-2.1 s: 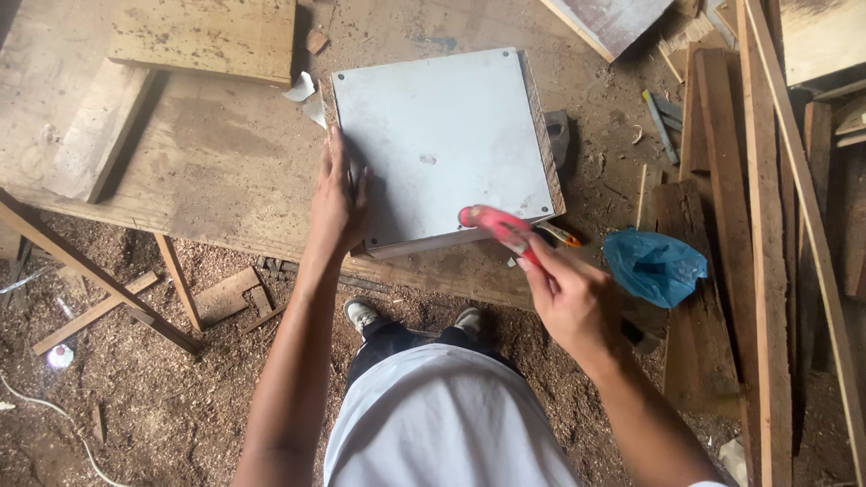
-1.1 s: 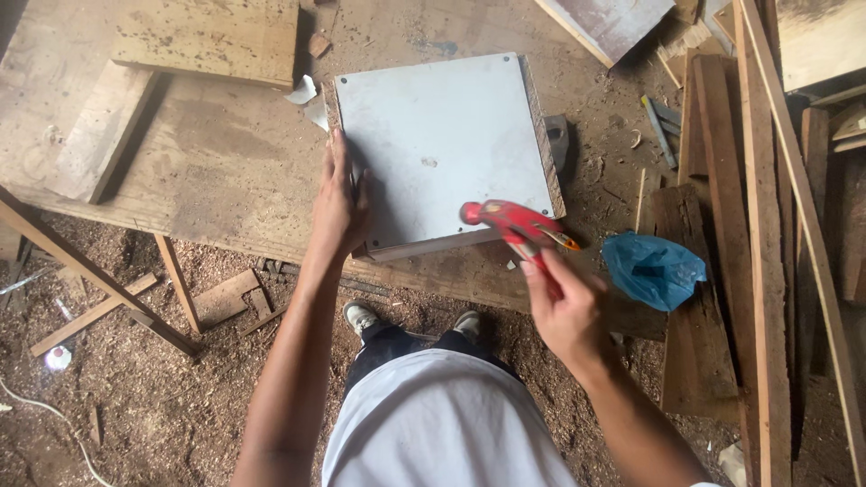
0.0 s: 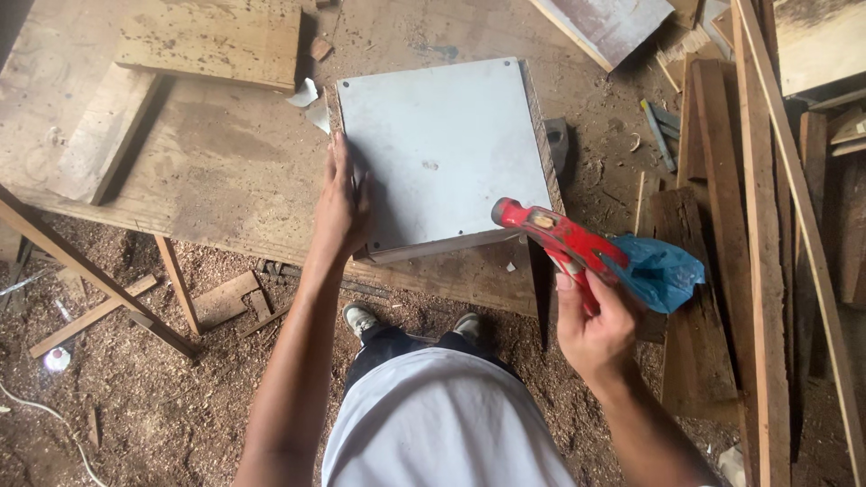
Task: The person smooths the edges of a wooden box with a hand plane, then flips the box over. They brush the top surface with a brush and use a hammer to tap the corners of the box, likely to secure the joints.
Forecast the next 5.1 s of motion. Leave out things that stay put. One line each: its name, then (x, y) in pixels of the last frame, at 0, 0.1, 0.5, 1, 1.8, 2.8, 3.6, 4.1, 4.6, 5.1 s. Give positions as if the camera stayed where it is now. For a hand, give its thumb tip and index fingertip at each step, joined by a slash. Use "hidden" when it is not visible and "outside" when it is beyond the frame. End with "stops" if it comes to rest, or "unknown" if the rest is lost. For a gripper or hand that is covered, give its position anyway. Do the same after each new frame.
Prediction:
red claw hammer: (566, 253) (557, 257) (561, 254) (554, 252) (511, 249) (507, 257) (499, 257) (510, 250) (494, 255) (494, 257)
right hand: (559, 274)/(561, 258) (542, 273)/(546, 256) (552, 272)/(555, 259) (545, 273)/(547, 261) (512, 271)/(514, 258) (512, 272)/(516, 271) (503, 266)/(511, 270) (515, 267)/(516, 247) (503, 276)/(499, 241) (505, 272)/(503, 247)

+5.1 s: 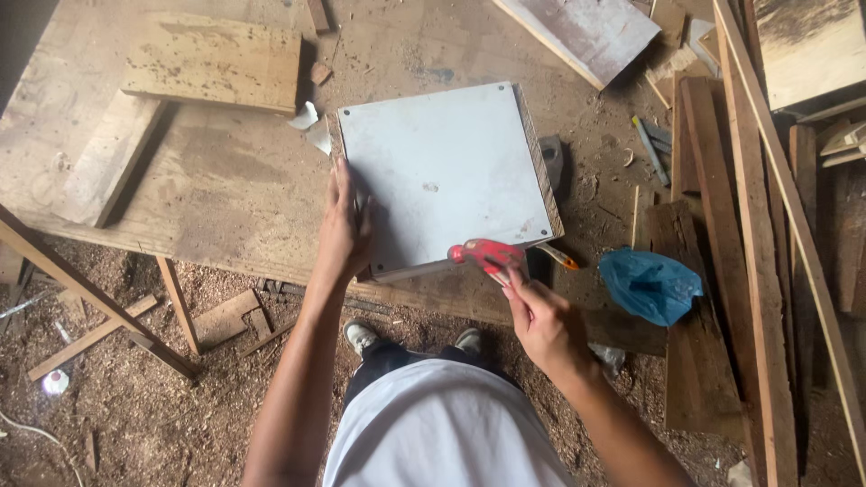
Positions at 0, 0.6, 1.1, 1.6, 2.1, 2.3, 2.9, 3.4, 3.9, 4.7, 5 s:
red claw hammer: (503, 271) (518, 257) (516, 260) (526, 266) (524, 264) (501, 271) (516, 262) (518, 260) (505, 260) (495, 265) (500, 271)
right hand: (515, 285)/(512, 261) (529, 282)/(529, 246) (525, 286)/(528, 263) (527, 285)/(528, 263) (521, 288)/(523, 264) (510, 288)/(512, 265) (521, 284)/(526, 258) (524, 282)/(526, 261) (511, 284)/(513, 257) (510, 294)/(506, 252) (510, 292)/(508, 251)

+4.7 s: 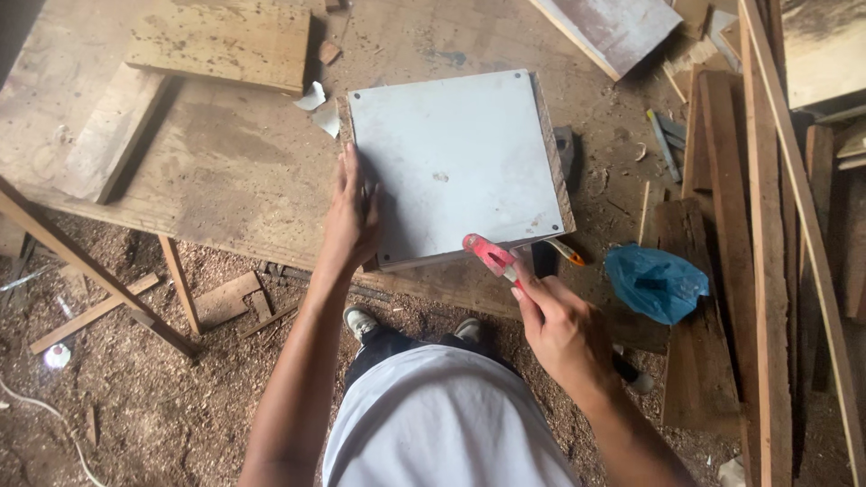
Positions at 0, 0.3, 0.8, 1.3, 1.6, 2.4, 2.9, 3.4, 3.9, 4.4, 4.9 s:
red claw hammer: (509, 269) (513, 276) (599, 219) (559, 259) (562, 252) (582, 145) (560, 157) (556, 165) (557, 234) (548, 234) (547, 236)
white wooden box: (455, 170) (460, 174) (460, 171) (445, 168) (440, 165) (434, 183) (428, 187) (417, 183) (426, 180) stops
left hand: (378, 191)/(351, 147) (378, 188)/(350, 145) (376, 191)/(343, 158) (369, 163)/(339, 126) (455, 210)/(424, 161) (514, 311)/(498, 237) (502, 309)/(493, 262) (475, 312)/(464, 274) (364, 283)/(334, 230) (343, 283)/(340, 231) (316, 273)/(347, 237)
right hand: (522, 299)/(520, 257) (522, 297)/(523, 256) (582, 231)/(587, 232) (544, 256)/(546, 270) (549, 251)/(545, 244) (558, 150)/(561, 144) (538, 162)/(534, 154) (534, 174)/(529, 168) (529, 236)/(528, 231) (524, 230)/(527, 245) (529, 227)/(526, 240)

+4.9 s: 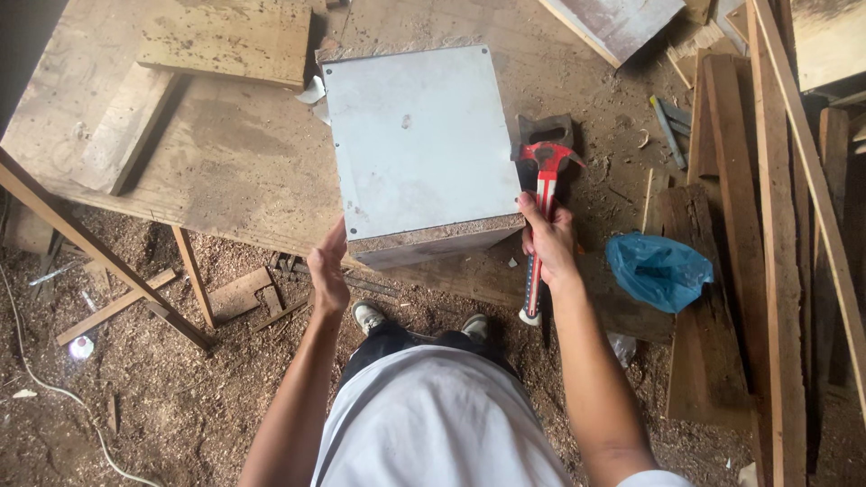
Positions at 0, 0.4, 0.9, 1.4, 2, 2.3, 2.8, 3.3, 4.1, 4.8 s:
red claw hammer: (544, 207) (543, 210) (547, 195) (533, 141) (579, 265) (585, 275) (588, 268) (593, 266) (594, 268) (594, 202)
white wooden box: (421, 153) (422, 154) (419, 159) (425, 150) (460, 183) (456, 210) (447, 213) stops
left hand: (314, 249)/(344, 215) (359, 255)/(338, 207) (326, 193)/(325, 173) (371, 152)/(346, 117) (394, 260)/(352, 191) (379, 281)/(354, 227) (360, 259)/(360, 230) (362, 257)/(360, 217) (357, 259)/(358, 216) (358, 256)/(342, 199)
right hand: (525, 198)/(523, 212) (524, 200)/(527, 219) (518, 196)/(526, 192) (501, 139)/(513, 148) (542, 262)/(569, 242) (541, 274)/(578, 247) (545, 271)/(584, 244) (549, 267)/(591, 239) (569, 269)/(593, 247) (577, 208)/(554, 215)

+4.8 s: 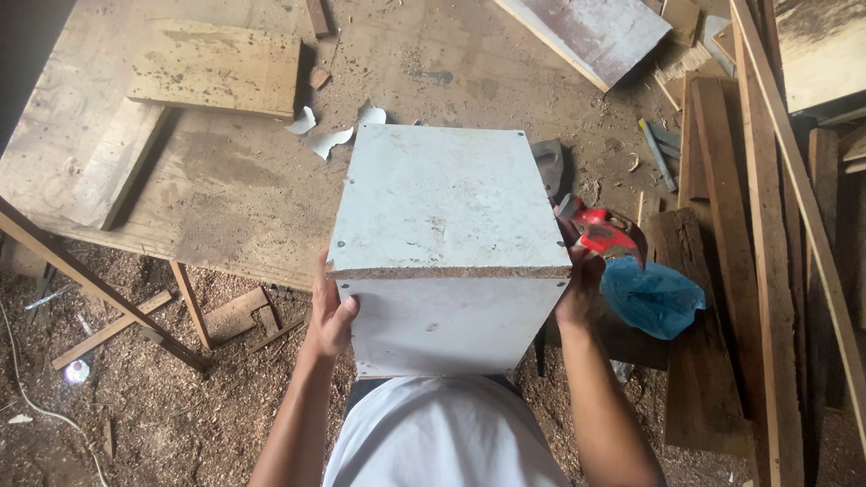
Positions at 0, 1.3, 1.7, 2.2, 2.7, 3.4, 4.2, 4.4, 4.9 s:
red claw hammer: (595, 237) (587, 217) (584, 226) (585, 270) (546, 243) (542, 237) (535, 265) (522, 271) (527, 273)
white wooden box: (447, 252) (445, 245) (442, 244) (445, 235) (438, 181) (434, 192) (426, 209) stops
left hand: (358, 302)/(340, 239) (362, 277)/(333, 206) (359, 268)/(335, 203) (362, 210)/(333, 169) (372, 223)/(342, 175) (360, 220)/(345, 181) (319, 239)/(336, 205) (274, 222)/(332, 203) (292, 228)/(324, 222)
right hand: (578, 243)/(555, 248) (571, 233)/(547, 236) (574, 238)/(552, 257) (556, 274)/(553, 295) (532, 243)/(535, 258) (524, 235)/(536, 269) (514, 264)/(513, 280) (505, 275)/(500, 293) (504, 276)/(501, 279)

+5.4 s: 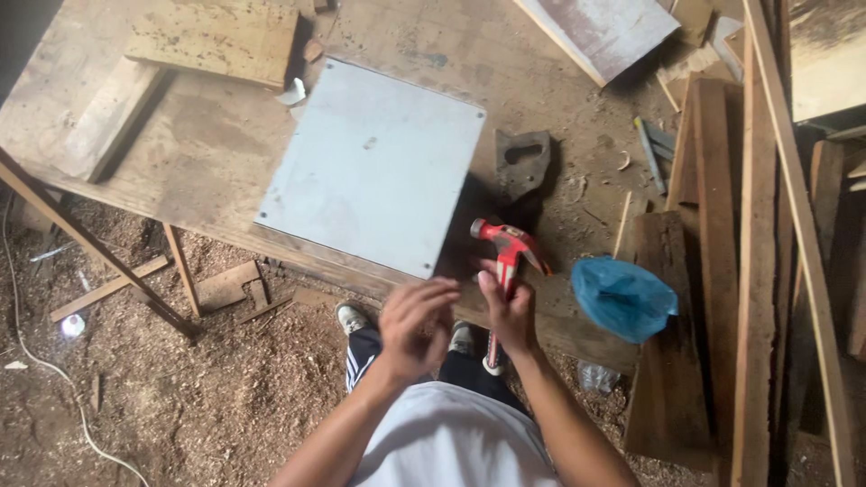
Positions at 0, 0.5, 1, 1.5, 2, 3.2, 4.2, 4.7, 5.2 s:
red claw hammer: (505, 275) (562, 287) (564, 331) (566, 330) (563, 331) (556, 323) (505, 309) (407, 327) (382, 332)
white wooden box: (375, 173) (375, 173) (375, 173) (375, 173) (375, 173) (375, 173) (375, 173) (375, 173) (389, 193)
small metal nail: hidden hidden hidden hidden hidden (628, 287) (520, 297) (455, 303) (389, 309)
left hand: (442, 317)/(453, 292) (565, 280)/(565, 268) (570, 290)/(564, 287) (572, 289)/(563, 290) (567, 290)/(560, 293) (559, 283)/(538, 276) (514, 300)/(512, 292) (423, 319)/(421, 320) (403, 311)/(395, 306)
right hand: (483, 273)/(478, 262) (558, 310)/(571, 285) (581, 284)/(581, 278) (586, 280)/(595, 265) (604, 281)/(594, 277) (625, 295)/(635, 282) (533, 298)/(538, 268) (474, 144)/(498, 107) (480, 131)/(507, 109)

